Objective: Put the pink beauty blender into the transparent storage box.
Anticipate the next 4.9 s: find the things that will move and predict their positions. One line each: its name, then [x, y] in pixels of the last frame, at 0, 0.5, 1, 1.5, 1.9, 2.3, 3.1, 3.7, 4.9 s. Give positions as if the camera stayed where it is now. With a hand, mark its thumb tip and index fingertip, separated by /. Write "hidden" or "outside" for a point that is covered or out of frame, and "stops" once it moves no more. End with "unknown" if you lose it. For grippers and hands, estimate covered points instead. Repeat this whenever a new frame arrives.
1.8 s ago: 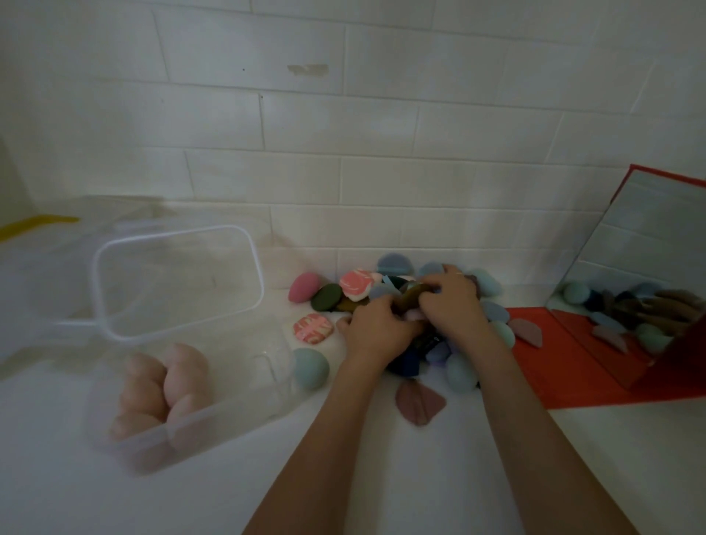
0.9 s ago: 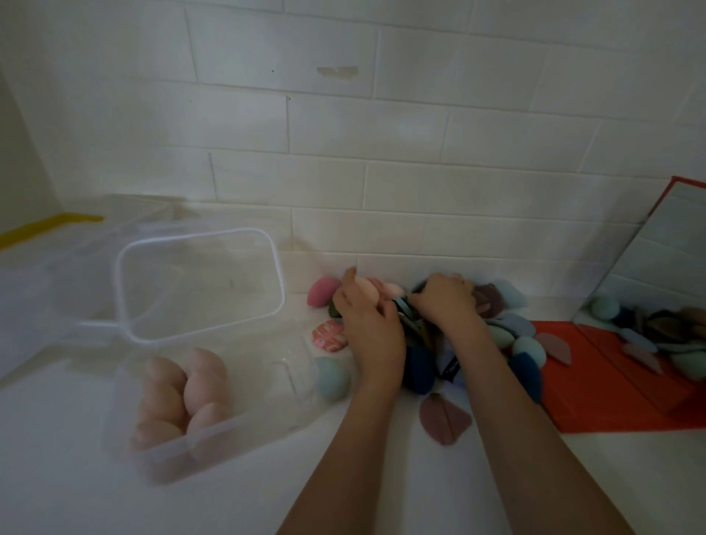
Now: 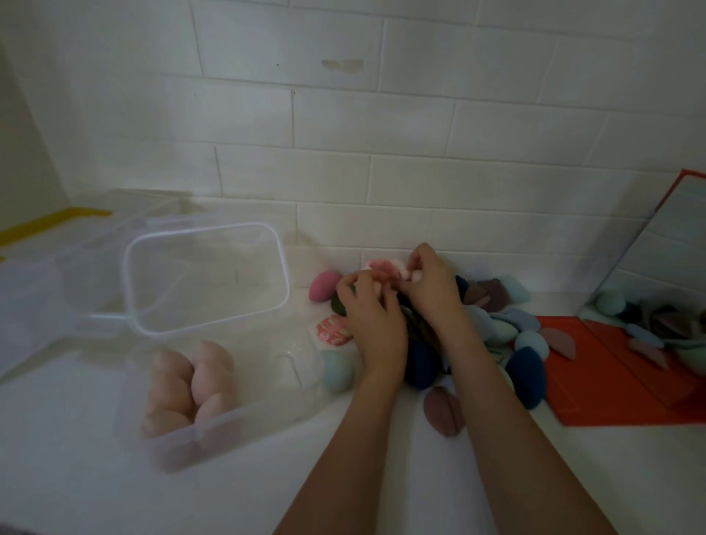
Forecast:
pale pink beauty blender: [373, 289] [394, 275] [267, 245] [156, 298] hidden hidden hidden hidden hidden
pale pink beauty blender: [414, 276] [417, 250] [295, 212] [182, 271] [218, 287] [245, 287] [267, 322] [245, 369] hidden
pale pink beauty blender: hidden hidden [318, 281] [127, 421] [109, 425] stops
left hand: [386, 287]/[381, 281] [406, 262]/[397, 247] [285, 216]/[297, 224] [177, 276]/[186, 279] [217, 288]/[220, 292] [242, 294]/[235, 304] [250, 321]/[251, 292] [248, 321]/[250, 308] [242, 299]/[258, 325]
right hand: [389, 273]/[408, 268] [418, 256]/[415, 242] [353, 223]/[320, 210] [244, 337]/[239, 321] [241, 347]/[240, 316] [245, 332]/[243, 298] [268, 322]/[270, 308] [242, 373]/[235, 351] [226, 344]/[240, 309]

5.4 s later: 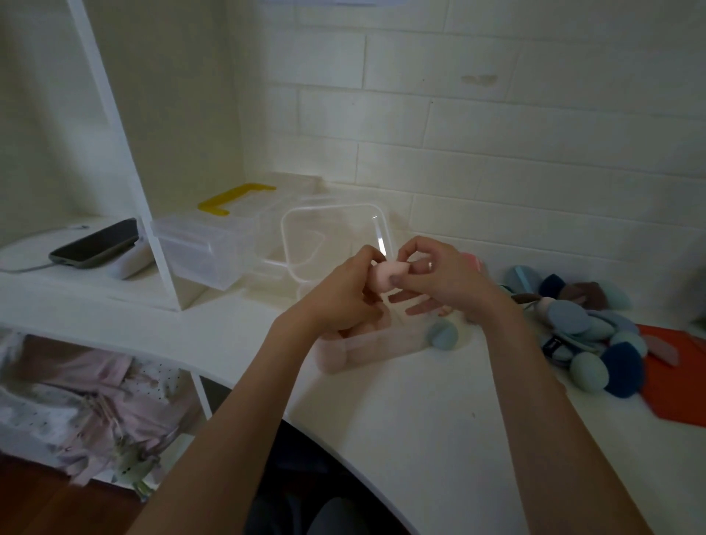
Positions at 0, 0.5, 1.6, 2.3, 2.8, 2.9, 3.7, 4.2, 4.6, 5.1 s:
pale pink beauty blender: [387, 276] [389, 321] [391, 332] stops
hot pink beauty blender: [428, 265] [428, 265] [428, 265] [428, 265] [428, 265] [428, 265] [428, 265] [456, 254] [479, 244] [542, 258]
pale pink beauty blender: [544, 308] [544, 308] [544, 308] [544, 308] [544, 308] [544, 308] hidden hidden hidden [563, 272]
left hand: [381, 305]/[387, 266] [372, 298]/[387, 285] [341, 276]/[373, 273] [338, 280]/[367, 276] [338, 282]/[365, 278] [337, 281]/[366, 277] [512, 296]/[518, 282] [445, 268]/[417, 252] [483, 248]/[466, 238] [530, 241]/[532, 252]
right hand: [390, 282]/[396, 268] [400, 325]/[379, 315] [392, 300]/[388, 299] [390, 287]/[387, 293] [374, 277]/[379, 301] [375, 279]/[380, 300] [507, 255]/[491, 250] [525, 267]/[504, 257] [555, 287]/[554, 287] [568, 279]/[571, 268]

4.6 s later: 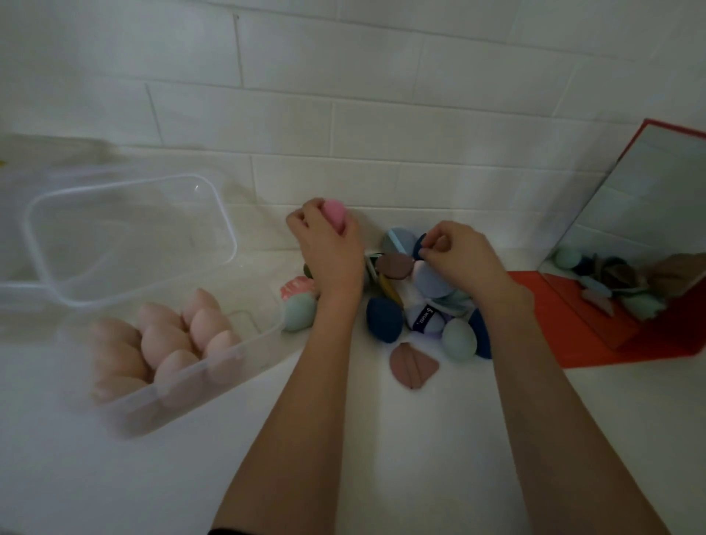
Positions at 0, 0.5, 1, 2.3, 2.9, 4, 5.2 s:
hot pink beauty blender: [333, 214] [401, 223] [394, 210] [337, 229] [352, 254] [389, 274] [152, 243]
pale pink beauty blender: hidden [426, 235] [401, 248] hidden [354, 293] hidden hidden
grey-purple beauty blender: hidden hidden hidden hidden [397, 267] hidden [201, 301]
left hand: [345, 215]/[326, 206] [392, 202]/[397, 215] [394, 189]/[408, 204] [336, 205]/[346, 239] [331, 219]/[373, 244] [407, 259]/[396, 284] [154, 199]/[171, 231]
right hand: [426, 250]/[425, 249] [436, 240]/[437, 227] [423, 236]/[416, 247] [407, 243]/[395, 229] [416, 255]/[389, 254] [380, 273]/[372, 261] [223, 283]/[210, 263]

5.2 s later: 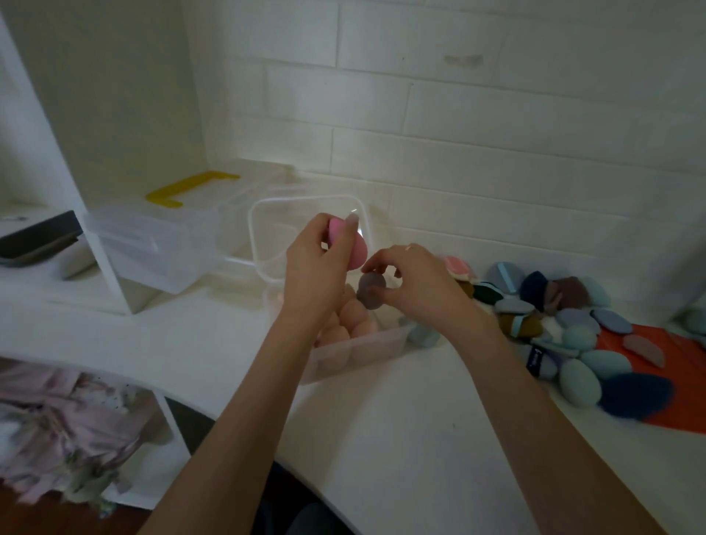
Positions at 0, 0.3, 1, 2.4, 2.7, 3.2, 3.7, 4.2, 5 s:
hot pink beauty blender: [349, 243] [349, 249] [359, 250] [376, 306] [381, 311] stops
pale pink beauty blender: hidden hidden hidden hidden hidden [400, 258] [394, 285] [385, 308] [388, 322]
left hand: [349, 212]/[349, 237] [350, 219]/[347, 245] [390, 249]/[354, 239] [356, 269]/[360, 259] [352, 247]/[358, 229] [374, 279]/[379, 256] [384, 295]/[379, 282] [373, 280]/[372, 282] [384, 324]/[379, 311]
right hand: [370, 282]/[361, 266] [372, 280]/[363, 273] [385, 253]/[364, 238] [376, 305]/[370, 293] [378, 266]/[369, 255] [390, 273]/[390, 245] [400, 297]/[383, 274] [385, 306]/[378, 298] [393, 321]/[391, 313]

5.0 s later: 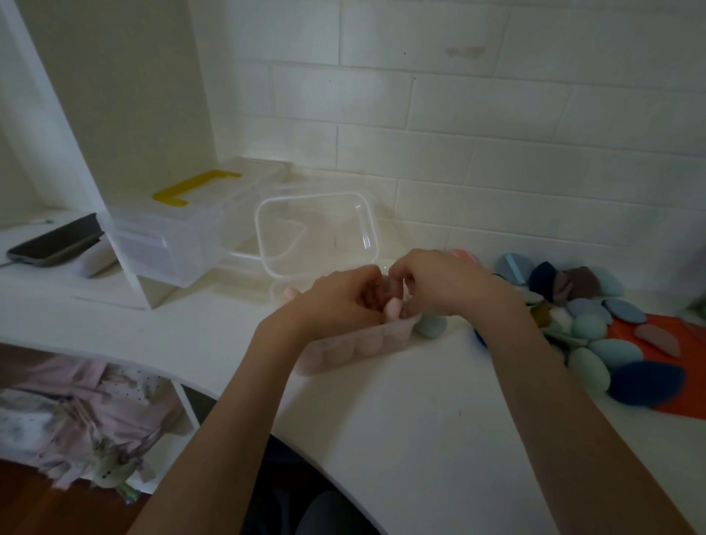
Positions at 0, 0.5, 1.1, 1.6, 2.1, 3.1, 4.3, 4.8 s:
clear storage box with hinged lid: [351, 331] [351, 331] [351, 331] [351, 331] [351, 331] [341, 317] [330, 321] [331, 320]
pale pink beauty blender: [394, 312] [396, 323] [396, 326] [395, 322] [395, 322] [401, 334] hidden hidden
left hand: [390, 314]/[385, 302] [383, 310]/[392, 307] [386, 308]/[389, 304] [371, 261]/[377, 260] [264, 257]/[255, 247] [306, 285]/[301, 272] [331, 361]/[309, 279] [331, 361]/[310, 283]
right hand: [398, 312]/[397, 304] [419, 285]/[399, 294] [417, 291]/[392, 299] [433, 268]/[401, 282] [380, 242]/[379, 233] [377, 266]/[373, 262] [355, 338]/[371, 279] [354, 339]/[371, 282]

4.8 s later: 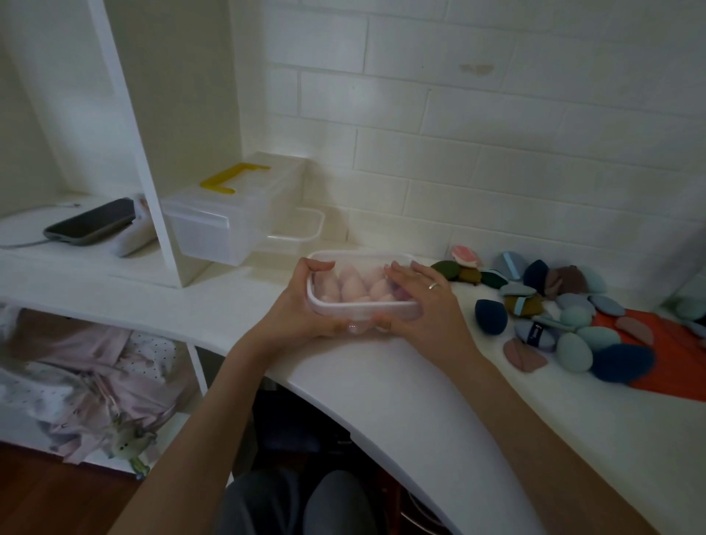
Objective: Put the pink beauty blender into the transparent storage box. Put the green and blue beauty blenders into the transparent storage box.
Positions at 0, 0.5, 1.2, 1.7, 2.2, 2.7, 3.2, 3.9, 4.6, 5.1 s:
clear storage box with hinged lid: [363, 292] [363, 292] [363, 297] [500, 323] outside outside outside hidden hidden hidden
hot pink beauty blender: [403, 292] hidden hidden hidden hidden hidden outside hidden hidden hidden
small empty clear box: [291, 231] [291, 231] [291, 231] [291, 231] [291, 231] [291, 231] [291, 231] [291, 231] [325, 239] [348, 246]
clear case with yellow handle: [233, 206] [233, 206] [233, 206] [233, 206] [233, 206] [233, 206] [233, 206] [233, 206] [229, 203] [226, 231]
left hand: [355, 333]/[333, 267] [344, 297]/[332, 253] [360, 319]/[332, 258] [476, 343]/[452, 266] outside outside [439, 301]/[450, 290] [248, 234]/[263, 223] [239, 232]/[259, 219] [234, 271]/[246, 226]
right hand: [372, 318]/[387, 269] [383, 298]/[372, 278] [377, 315]/[373, 281] [541, 284]/[535, 267] outside outside [461, 284]/[450, 280] [289, 261]/[289, 229] [348, 270]/[358, 247] [361, 271]/[363, 253]

